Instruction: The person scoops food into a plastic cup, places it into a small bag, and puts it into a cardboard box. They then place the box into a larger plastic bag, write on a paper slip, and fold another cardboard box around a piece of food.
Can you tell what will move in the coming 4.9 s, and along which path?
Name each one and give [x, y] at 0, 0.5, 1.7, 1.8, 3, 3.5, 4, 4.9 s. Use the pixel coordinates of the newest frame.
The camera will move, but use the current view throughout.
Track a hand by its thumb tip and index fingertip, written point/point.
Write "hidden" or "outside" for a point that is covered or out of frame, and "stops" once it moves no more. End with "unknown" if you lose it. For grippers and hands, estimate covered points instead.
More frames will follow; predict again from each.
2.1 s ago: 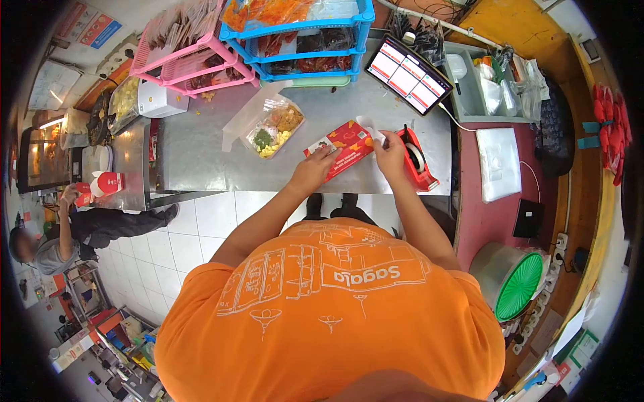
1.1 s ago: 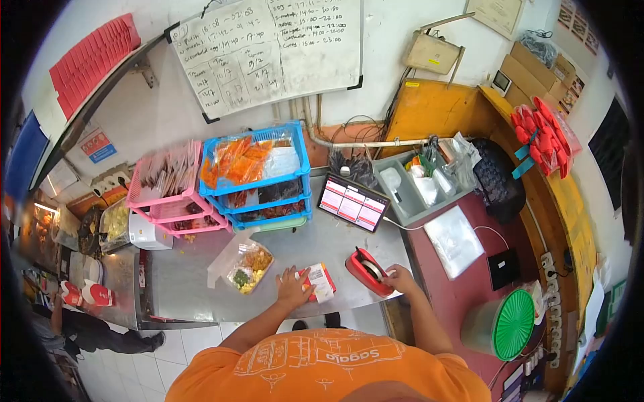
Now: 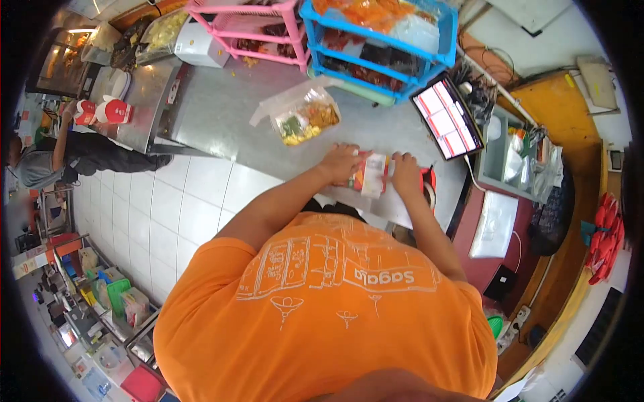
red cardboard meal box: [362, 172] [390, 136] stops
red cardboard meal box: [304, 117] [304, 117] [292, 149] [293, 149] [371, 180] [382, 189] [376, 188] [371, 169]
white paper order slip: [373, 176] [403, 142] stops
left hand: [358, 169]/[370, 152] [256, 109]/[247, 89] [267, 159]/[277, 131] [267, 164]/[279, 135] [360, 201]/[376, 192] [375, 213]/[383, 189] [371, 208]/[382, 195] [330, 177]/[333, 163]
right hand: [380, 181]/[396, 158] [334, 135]/[350, 100] [295, 176]/[317, 141] [297, 178]/[309, 144] [430, 233]/[429, 236] [391, 205]/[388, 208] [469, 219]/[469, 217] [524, 233]/[521, 226]

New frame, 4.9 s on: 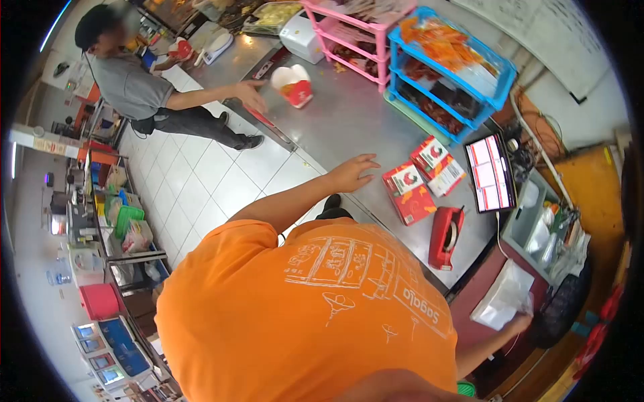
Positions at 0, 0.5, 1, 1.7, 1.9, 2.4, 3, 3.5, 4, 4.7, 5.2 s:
clear plastic bag: [511, 299] [355, 174] [318, 148] [329, 162] [294, 131] [290, 140] [326, 148] [384, 185] [428, 173] [423, 182] [404, 179]
left hand: [371, 178]/[378, 167] [342, 185]/[370, 130] [279, 117]/[286, 125] [310, 122]/[312, 129] [304, 122]/[309, 132] [301, 121]/[302, 130] [334, 161]/[327, 158] [376, 196]/[365, 180] [391, 130]/[393, 134] [386, 143]/[385, 133] [367, 133]/[378, 132]
right hand: [529, 308]/[529, 301] [357, 181]/[359, 176] [381, 153]/[389, 156] [387, 187]/[409, 172] [342, 166]/[359, 156] [307, 144]/[313, 139] [330, 158]/[331, 161] [391, 198]/[400, 213] [464, 213]/[467, 224] [457, 209]/[459, 205] [450, 214]/[458, 213]

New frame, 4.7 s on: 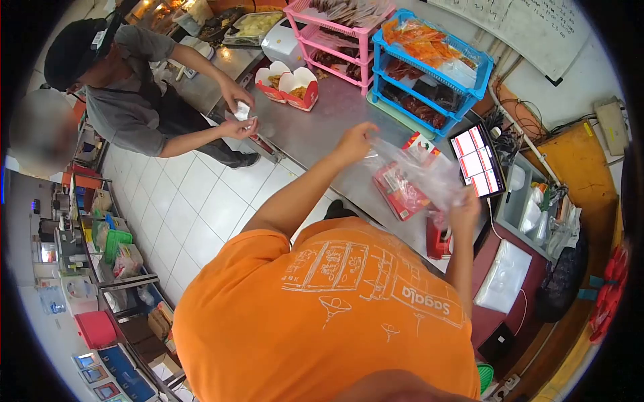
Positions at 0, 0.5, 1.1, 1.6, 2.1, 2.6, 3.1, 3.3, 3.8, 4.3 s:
red cardboard meal box: [427, 156] [427, 156] [427, 156] [427, 156] [427, 156] [427, 156] [427, 156] [427, 157] [410, 140] [362, 146]
red cardboard meal box: [401, 190] [401, 190] [401, 190] [393, 178] [324, 141] [355, 151] [370, 163] [370, 163] [370, 163] hidden
white paper order slip: [436, 169] [436, 169] [436, 169] [436, 169] [436, 169] [436, 169] [436, 169] [442, 166] [421, 164] [421, 175]
clear plastic bag: [417, 174] [398, 173] [371, 165] [331, 132] [317, 139] [356, 156] [364, 152] [369, 156] [358, 159] [353, 146]
left hand: [377, 141]/[374, 132] [360, 130]/[370, 129] [352, 134]/[360, 141] [310, 116]/[319, 119] [294, 115]/[303, 124] [340, 130]/[347, 137] [340, 114]/[347, 122] [350, 124]/[354, 132] [344, 122]/[350, 128] [342, 108]/[350, 120]
right hand: [453, 196]/[454, 192] [445, 203]/[452, 201] [366, 184]/[371, 152] [379, 186]/[408, 157] [323, 157]/[327, 127] [350, 174]/[360, 142] [385, 148]/[384, 138] [414, 167]/[427, 139] [403, 136]/[418, 109] [351, 166]/[361, 126]

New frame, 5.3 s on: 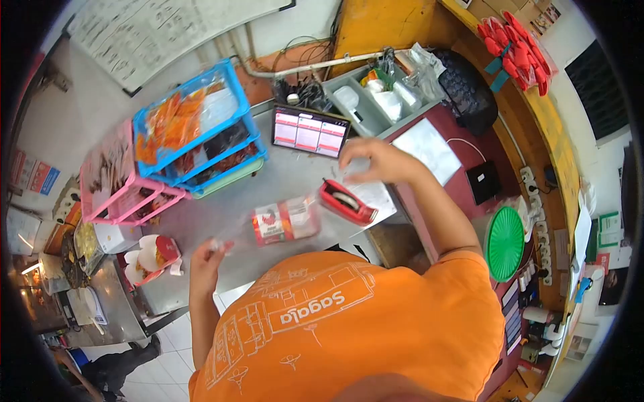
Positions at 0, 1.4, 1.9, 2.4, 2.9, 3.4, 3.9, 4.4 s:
red cardboard meal box: [285, 221] [285, 221] [285, 221] [285, 221] [285, 221] [285, 221] [285, 221] [253, 253]
clear plastic bag: [282, 221] [356, 154] [321, 168] [274, 182] [256, 229] [218, 259] [231, 255] [240, 252]
left hand: [219, 247]/[221, 240] [345, 139]/[340, 144] [307, 153]/[302, 158] [285, 196]/[270, 169] [220, 234]/[214, 217] [188, 277]/[189, 271] [225, 261]/[206, 233] [247, 252]/[242, 240]
right hand: [351, 178]/[348, 170] [383, 109]/[384, 107] [387, 96]/[388, 97] [278, 178]/[276, 176] [250, 268]/[252, 243] [276, 245]/[268, 243] [225, 248]/[222, 244] [256, 251]/[242, 225]

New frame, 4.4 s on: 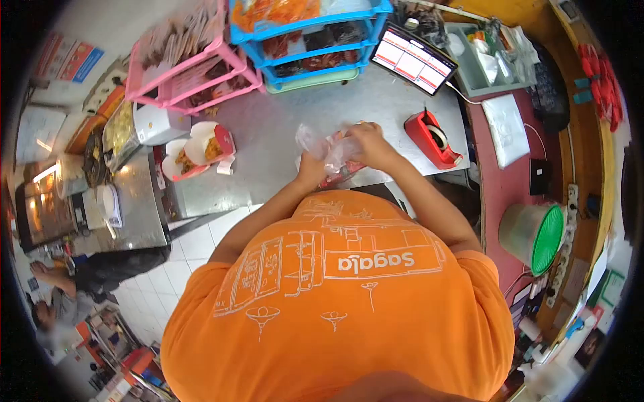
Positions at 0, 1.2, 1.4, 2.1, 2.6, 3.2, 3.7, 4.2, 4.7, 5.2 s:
red cardboard meal box: [336, 161] [424, 101] [381, 115] [314, 145] stops
clear plastic bag: [330, 154] [431, 94] [391, 112] [325, 144] [329, 144] [320, 143] [313, 140] [317, 144] [311, 143] [311, 142]
left hand: [339, 155]/[336, 141] [437, 59]/[428, 34] [379, 89]/[382, 67] [315, 147]/[315, 131] [311, 152]/[316, 136] [312, 144]/[312, 137] [309, 138]/[312, 139] stops
right hand: [347, 158]/[341, 125] [471, 84]/[432, 88] [465, 70]/[465, 66] [469, 63]/[468, 59] [338, 134]/[326, 127] [337, 142]/[330, 138] [324, 154]/[323, 154] [323, 128]/[321, 126] [317, 148]/[318, 150] [315, 149]/[316, 149]

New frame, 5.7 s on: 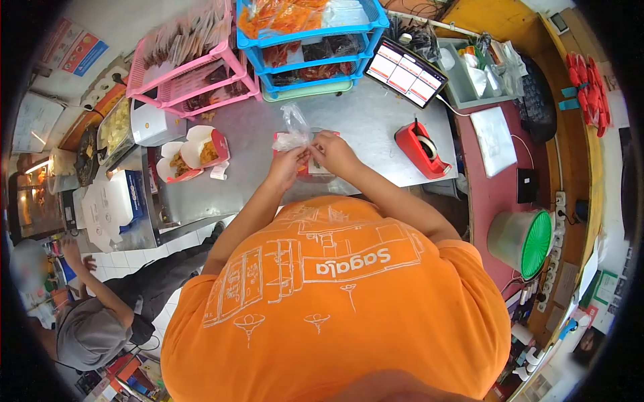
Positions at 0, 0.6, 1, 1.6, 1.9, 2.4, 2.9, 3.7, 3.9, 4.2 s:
red cardboard meal box: [307, 153] [307, 153] [307, 153] [307, 153] [312, 156] [411, 256] [504, 306] stops
clear plastic bag: [305, 147] [311, 149] [314, 151] [324, 151] [324, 160] [421, 265] [506, 313] stops
left hand: [302, 146]/[306, 143] [301, 148]/[304, 146] [300, 150]/[303, 149] [317, 142]/[318, 149] [312, 154]/[312, 155] [418, 253]/[420, 250] [517, 304]/[515, 302] [511, 300]/[510, 299] stops
right hand: [313, 151]/[314, 147] [369, 93]/[378, 78] [373, 96]/[387, 76] [432, 140]/[435, 126] [455, 207]/[458, 200] [484, 297]/[487, 288] [509, 355]/[509, 353] [539, 357]/[536, 358] stops

